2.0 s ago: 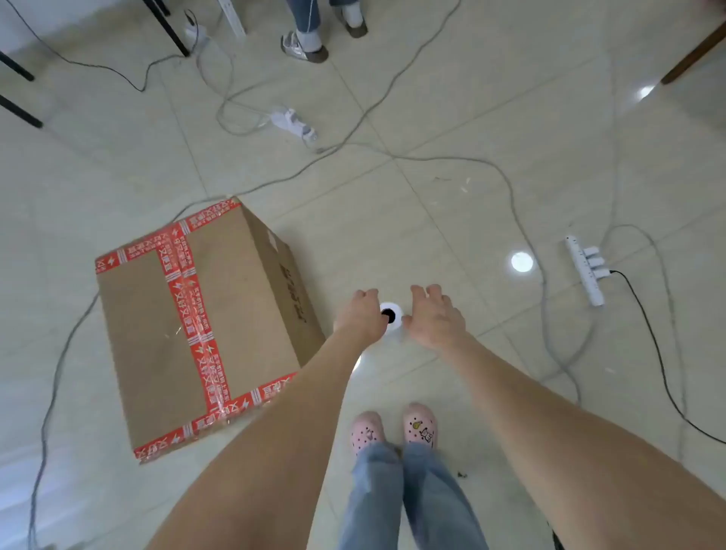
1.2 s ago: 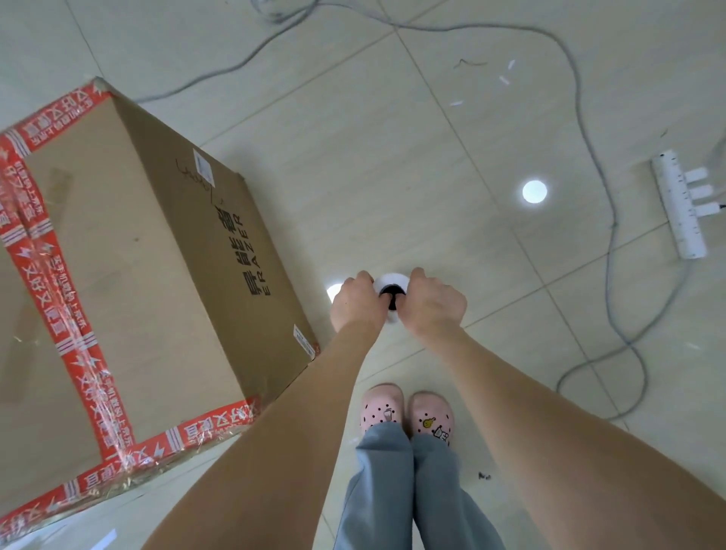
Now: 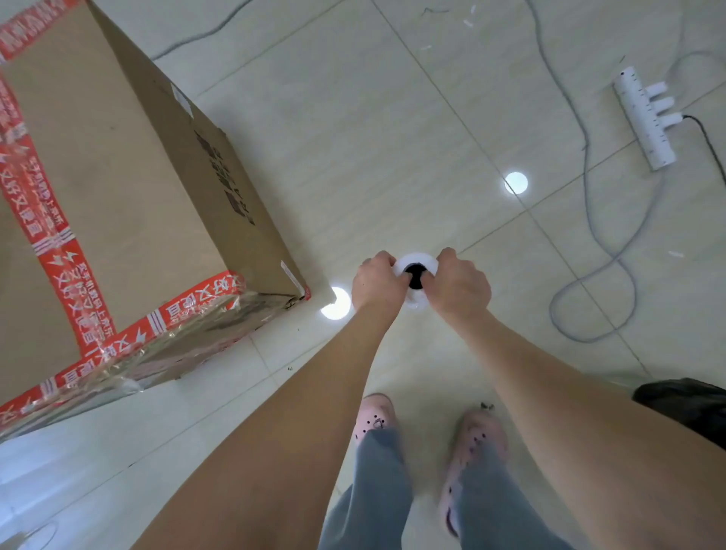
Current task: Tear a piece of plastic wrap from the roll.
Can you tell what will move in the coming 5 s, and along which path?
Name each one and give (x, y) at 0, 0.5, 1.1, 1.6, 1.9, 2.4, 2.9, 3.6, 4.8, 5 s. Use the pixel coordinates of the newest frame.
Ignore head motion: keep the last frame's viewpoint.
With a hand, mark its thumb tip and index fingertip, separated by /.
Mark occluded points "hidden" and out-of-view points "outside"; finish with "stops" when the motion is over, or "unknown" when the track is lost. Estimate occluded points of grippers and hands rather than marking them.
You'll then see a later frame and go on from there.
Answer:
roll of clear plastic wrap: (416, 282) (408, 289) (408, 293) (388, 296) (390, 296) (382, 294) (382, 291) (382, 301) (381, 292) (381, 291)
left hand: (405, 269)/(393, 262) (398, 280)/(392, 277) (387, 292)/(387, 273) (376, 276)/(377, 279) (363, 270)/(369, 287) (364, 268)/(375, 267) (384, 296)/(366, 266) (371, 297)/(353, 287) (359, 290)/(357, 300) (329, 289)/(329, 290)
right hand: (433, 268)/(446, 267) (426, 275)/(435, 273) (423, 276)/(432, 269) (399, 272)/(406, 273) (404, 265)/(407, 268) (379, 272)/(395, 260) (385, 268)/(391, 262) (362, 301)/(372, 276) (373, 298)/(366, 276) (368, 299)/(365, 274)

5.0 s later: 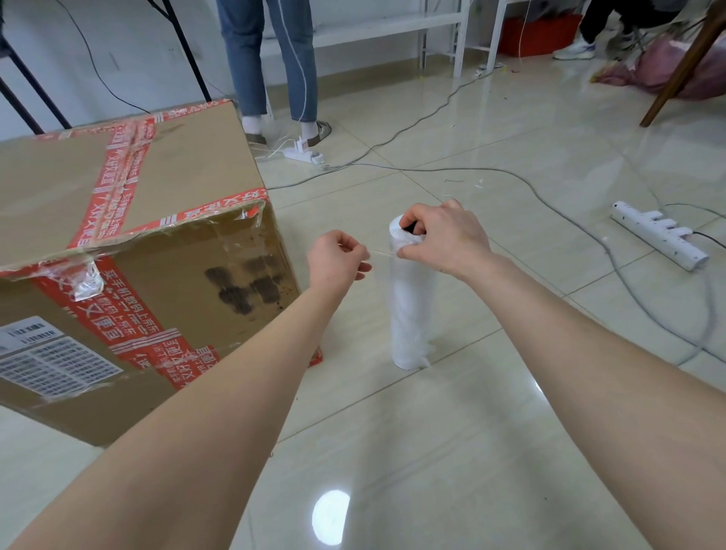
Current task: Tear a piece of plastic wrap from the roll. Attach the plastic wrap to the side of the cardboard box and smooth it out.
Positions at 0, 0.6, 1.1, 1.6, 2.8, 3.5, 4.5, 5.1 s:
left hand: (357, 251)/(357, 249) (343, 246)/(353, 241) (376, 273)/(357, 260) (290, 276)/(290, 276) (308, 269)/(312, 272) (260, 269)/(268, 275) (228, 271)/(236, 277) (215, 266)/(224, 274)
right hand: (402, 244)/(400, 220) (378, 255)/(379, 242) (349, 248)/(343, 260) (307, 271)/(304, 266) (302, 256)/(314, 244) (388, 238)/(408, 222) (394, 232)/(404, 221) (400, 234)/(400, 221)

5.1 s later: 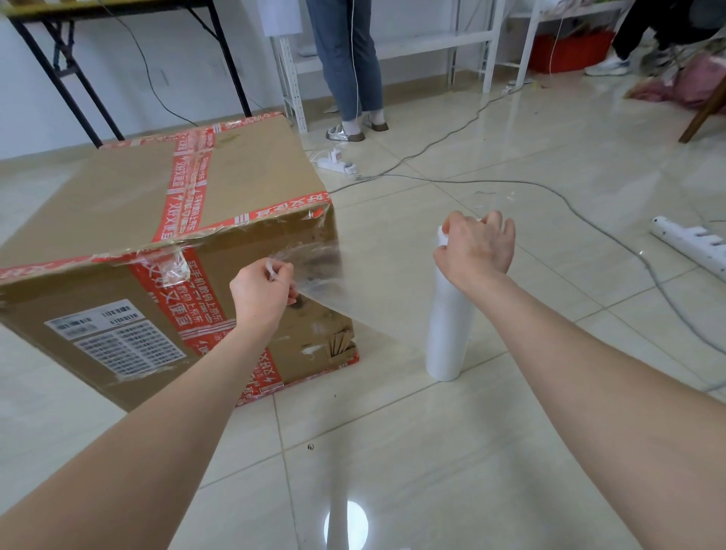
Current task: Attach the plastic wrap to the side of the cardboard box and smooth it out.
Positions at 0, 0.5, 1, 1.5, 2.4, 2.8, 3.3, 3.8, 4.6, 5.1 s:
left hand: (281, 261)/(288, 269) (282, 269)/(287, 275) (272, 316)/(277, 323) (320, 356)/(320, 340) (334, 395)/(341, 402) (303, 383)/(288, 361) (287, 275)/(292, 277) (269, 252)/(275, 254) (284, 244)/(278, 245) (257, 241)/(260, 229)
right hand: (453, 238)/(451, 226) (397, 233)/(415, 197) (314, 305)/(320, 305) (318, 293)/(321, 302) (334, 283)/(330, 292) (315, 283)/(327, 294) (301, 282)/(321, 286) (329, 245)/(332, 250) (330, 229)/(344, 237) (323, 219)/(341, 218)

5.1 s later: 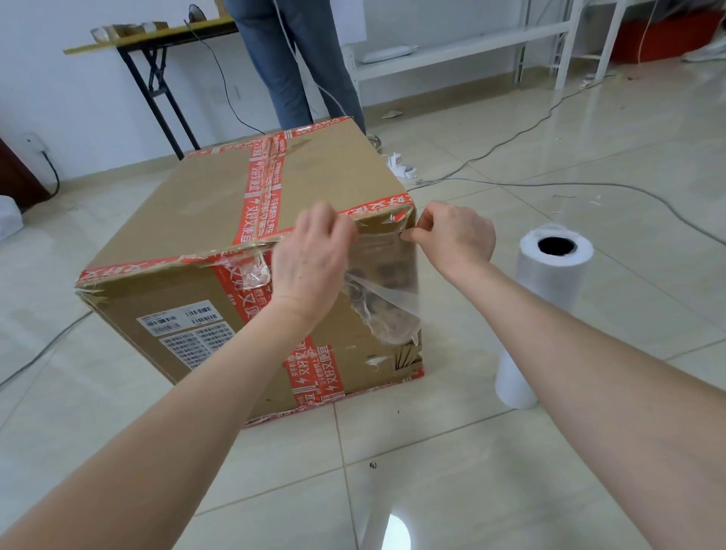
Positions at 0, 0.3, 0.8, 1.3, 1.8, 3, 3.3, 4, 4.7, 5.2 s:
left hand: (336, 245)/(339, 233) (368, 283)/(402, 258) (375, 292)/(402, 263) (366, 289)/(399, 270) (373, 299)/(396, 269) (364, 303)/(396, 271) (359, 309)/(395, 285) (337, 349)/(355, 347) (364, 353)/(363, 358) (410, 361)/(409, 367)
right hand: (403, 223)/(421, 223) (406, 220)/(424, 214) (421, 321)/(432, 309) (415, 310)/(407, 326) (377, 381)/(376, 385) (425, 376)/(421, 380) (396, 393)/(395, 402) (375, 378)/(377, 387) (382, 391)/(384, 390) (378, 392)/(377, 397)

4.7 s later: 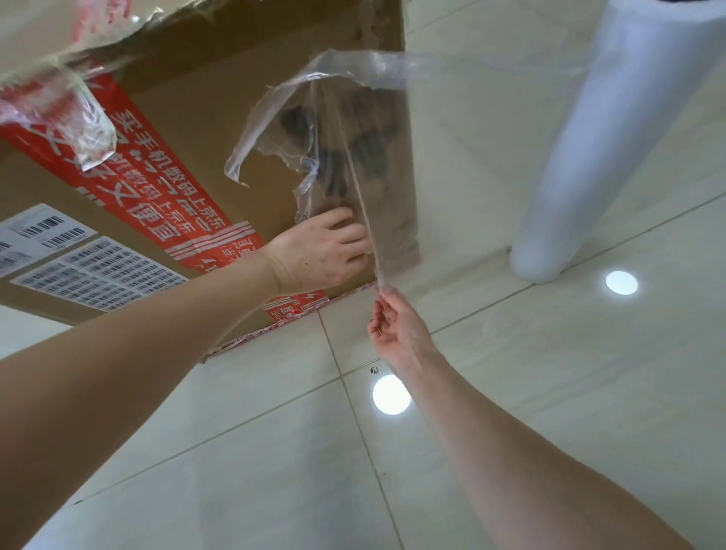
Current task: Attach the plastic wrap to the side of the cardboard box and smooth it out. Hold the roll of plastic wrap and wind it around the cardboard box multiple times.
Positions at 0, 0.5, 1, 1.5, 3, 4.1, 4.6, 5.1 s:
left hand: (343, 249)/(343, 256) (408, 250)/(406, 258) (362, 270)/(407, 247) (335, 274)/(382, 262) (376, 255)/(422, 231) (370, 136)/(420, 66) (398, 156)/(439, 82) (559, 25)/(504, 43)
right hand: (375, 291)/(377, 289) (370, 292)/(368, 299) (360, 285)/(356, 288) (429, 298)/(442, 286) (437, 273)/(447, 252) (440, 227)/(446, 198) (452, 216)/(459, 188) (569, 96)/(570, 67)

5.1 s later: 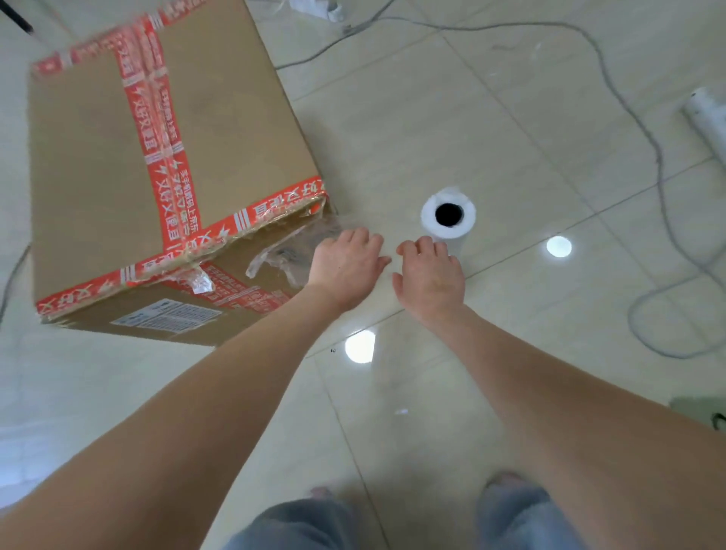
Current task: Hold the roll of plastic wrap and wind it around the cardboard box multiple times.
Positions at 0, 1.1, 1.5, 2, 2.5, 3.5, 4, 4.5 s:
roll of clear plastic wrap: (448, 221) (439, 266) (443, 279) (418, 212) (376, 190) (368, 170) (369, 164) (364, 150)
left hand: (387, 250)/(376, 236) (436, 190)/(423, 181) (437, 196)/(431, 189) (401, 139)/(397, 145) (362, 125)/(353, 140) (347, 102)/(342, 107) (342, 86)/(348, 94) (337, 76)/(332, 76)
right hand: (397, 266)/(403, 245) (460, 189)/(466, 179) (454, 200)/(454, 196) (425, 128)/(421, 137) (385, 118)/(394, 122) (368, 96)/(374, 92) (370, 82)/(363, 84) (357, 76)/(363, 75)

